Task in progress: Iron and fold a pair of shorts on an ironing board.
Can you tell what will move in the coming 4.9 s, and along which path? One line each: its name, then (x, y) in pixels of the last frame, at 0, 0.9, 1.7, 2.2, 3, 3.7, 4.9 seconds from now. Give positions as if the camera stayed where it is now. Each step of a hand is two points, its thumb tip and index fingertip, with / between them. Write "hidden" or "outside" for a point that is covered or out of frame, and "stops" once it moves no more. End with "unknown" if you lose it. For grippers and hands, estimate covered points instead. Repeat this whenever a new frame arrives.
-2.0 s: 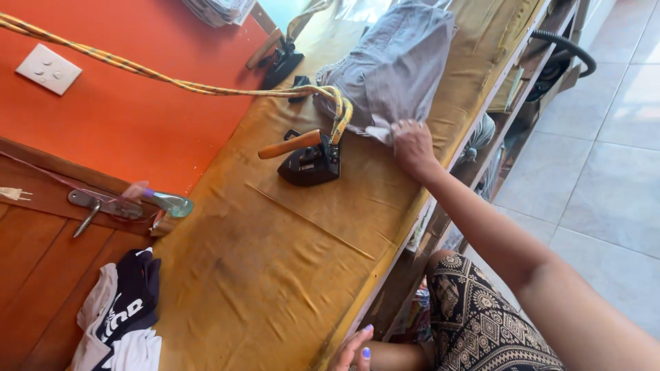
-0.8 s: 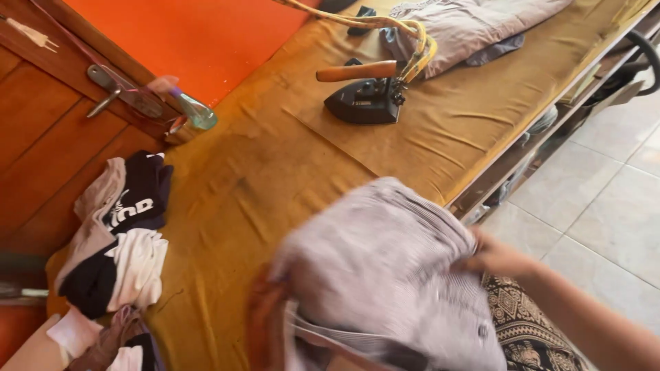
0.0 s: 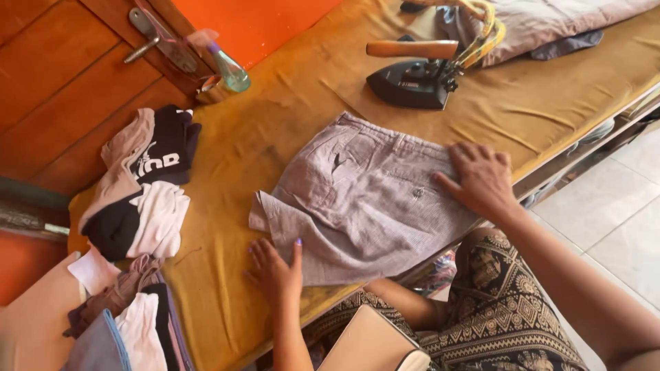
grey-mauve shorts: (366, 204) (339, 239) (418, 258) (519, 259) (362, 199) (353, 195) (350, 209)
left hand: (301, 243)/(268, 233) (424, 293)/(390, 247) unknown
right hand: (431, 179)/(445, 145) (437, 258)/(426, 235) (508, 224)/(504, 202) outside outside/(427, 360) unknown

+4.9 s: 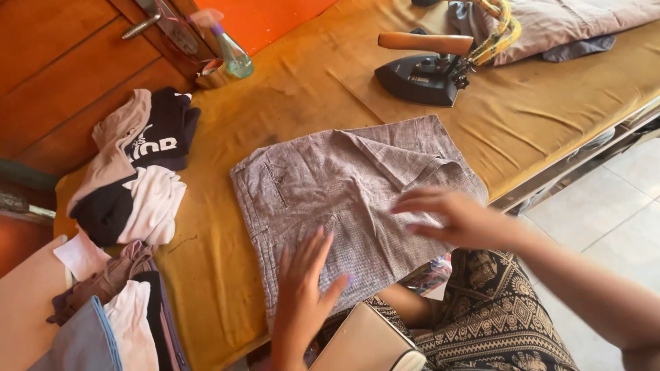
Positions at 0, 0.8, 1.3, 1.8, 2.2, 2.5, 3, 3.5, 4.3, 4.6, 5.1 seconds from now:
grey-mauve shorts: (356, 201) (358, 207) (354, 209) (371, 198) (358, 194) (355, 197) (353, 200) (351, 191) (354, 192) (356, 194) (370, 209)
black iron with wooden handle: (423, 75) (423, 75) (423, 75) (437, 67) (434, 47) (396, 131) (366, 147) (299, 135) (356, 118) (389, 134) (320, 170)
left hand: (346, 275)/(323, 233) (315, 224)/(298, 198) (267, 187)/(252, 171) (255, 184)/(251, 178) (245, 181)/(244, 186) (251, 184)/(246, 195) (247, 183)/(243, 188) (241, 183)/(234, 186) (243, 182)/(235, 182) (247, 178)/(238, 180) (251, 176)/(239, 172)
right hand: (411, 242)/(392, 215) (391, 165)/(387, 139) (404, 121)/(402, 116) (434, 53)/(453, 47) (448, 25)/(471, 14) (404, 111)/(408, 97) (374, 124)/(375, 112) (306, 114)/(307, 105) (361, 96)/(364, 87) (399, 110)/(394, 98) (322, 151)/(322, 140)

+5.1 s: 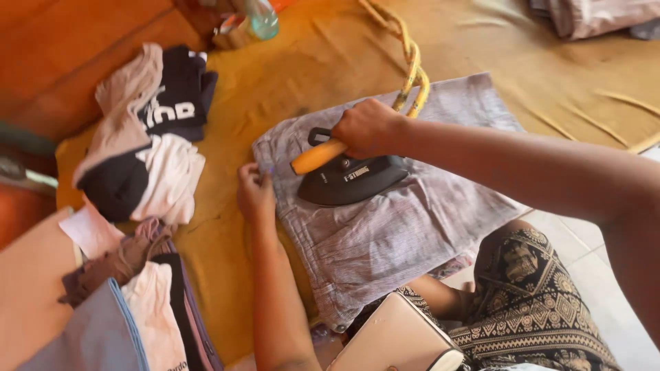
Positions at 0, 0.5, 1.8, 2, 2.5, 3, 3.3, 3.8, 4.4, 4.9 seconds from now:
grey-mauve shorts: (397, 214) (375, 203) (376, 204) (374, 211) (358, 202) (379, 202) (377, 185) (360, 173) (387, 191) (387, 191)
black iron with wooden handle: (351, 173) (477, 115) (485, 231) (456, 188) (458, 219) (457, 165) (428, 235) (380, 247) (352, 302) (480, 200)
left hand: (268, 172)/(255, 167) (276, 212)/(259, 206) (322, 330)/(312, 338) (320, 336)/(313, 341) (308, 326)/(292, 322) (319, 317)/(297, 317) (317, 320)/(308, 323) (309, 325)/(304, 328) (267, 340)/(235, 337) (362, 266)/(333, 241)
right hand: (353, 151)/(352, 139) (486, 87)/(489, 86) (499, 198)/(495, 193) (473, 160)/(471, 148) (471, 189)/(469, 186) (473, 141)/(476, 131) (440, 198)/(425, 188) (375, 222)/(375, 210) (356, 280)/(359, 277) (498, 180)/(498, 168)

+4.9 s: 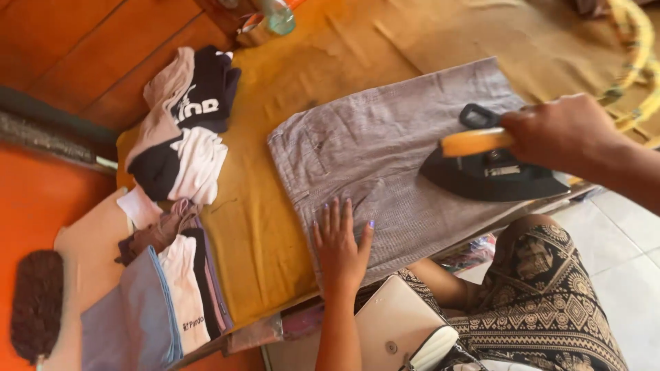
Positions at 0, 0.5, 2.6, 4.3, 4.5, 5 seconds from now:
grey-mauve shorts: (397, 165) (397, 165) (397, 165) (446, 249) (473, 230) (394, 142)
black iron with wooden handle: (493, 167) (358, 171) (459, 9) outside stops
left hand: (368, 224)/(343, 200) (323, 229)/(300, 212) (308, 248)/(296, 235) unknown
right hand: (511, 146)/(514, 134) (365, 146)/(373, 141) outside outside outside (426, 128)/(432, 87)

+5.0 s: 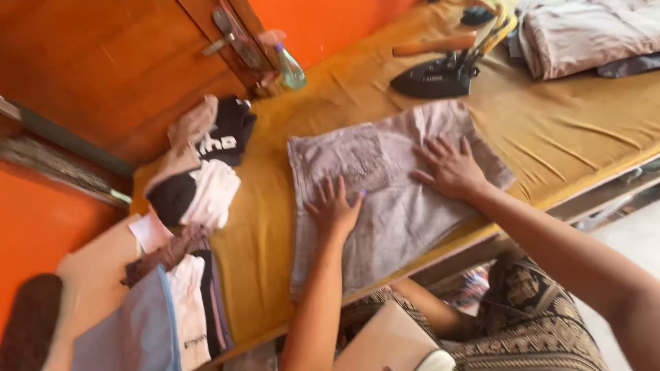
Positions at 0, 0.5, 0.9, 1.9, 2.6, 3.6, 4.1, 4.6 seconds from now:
grey-mauve shorts: (387, 191) (373, 202) (378, 204) (407, 208) (418, 187) (416, 205) (393, 190) (393, 190)
black iron with wooden handle: (435, 74) (435, 74) (435, 74) (435, 74) (443, 63) (341, 139) (368, 136) (433, 124)
left hand: (358, 191)/(334, 171) (313, 259)/(291, 243) (286, 265)/(280, 256) (346, 161)/(330, 144) (307, 140)/(302, 129) (289, 139)/(283, 137) unknown
right hand: (413, 177)/(416, 144) (474, 185)/(488, 161) (486, 179)/(487, 166) (400, 159)/(403, 132) (457, 41)/(468, 35) (356, 119)/(362, 111) (374, 118)/(378, 109) (441, 98)/(453, 94)

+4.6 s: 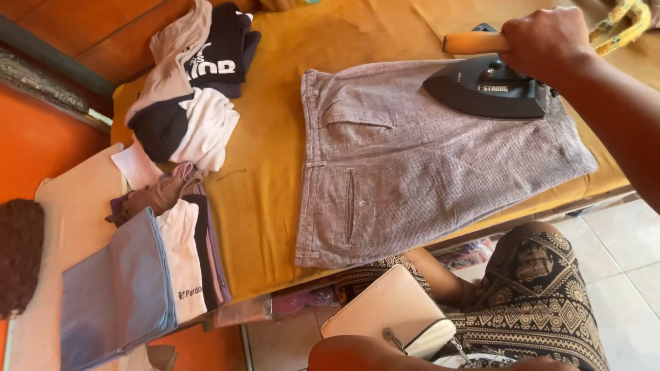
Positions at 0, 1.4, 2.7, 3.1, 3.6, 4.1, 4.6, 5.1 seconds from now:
grey-mauve shorts: (428, 160) (419, 135) (429, 163) (422, 146) (448, 142) (456, 147) (456, 147) (408, 165)
black iron with wooden handle: (487, 85) (422, 234) (530, 87) (575, 173) (528, 24) (548, 0) stops
left hand: outside (298, 209)/(292, 212) (304, 219)/(297, 220) (305, 217)/(299, 217) (298, 228)/(292, 228) (301, 221)/(295, 220) (374, 205)/(360, 180) (475, 218)/(453, 168)
right hand: (501, 51)/(517, 48) (390, 195)/(391, 193) (531, 62)/(539, 55) (571, 153)/(579, 146) outside (496, 113)/(509, 75) (526, 157)/(557, 126) (522, 154)/(551, 146)

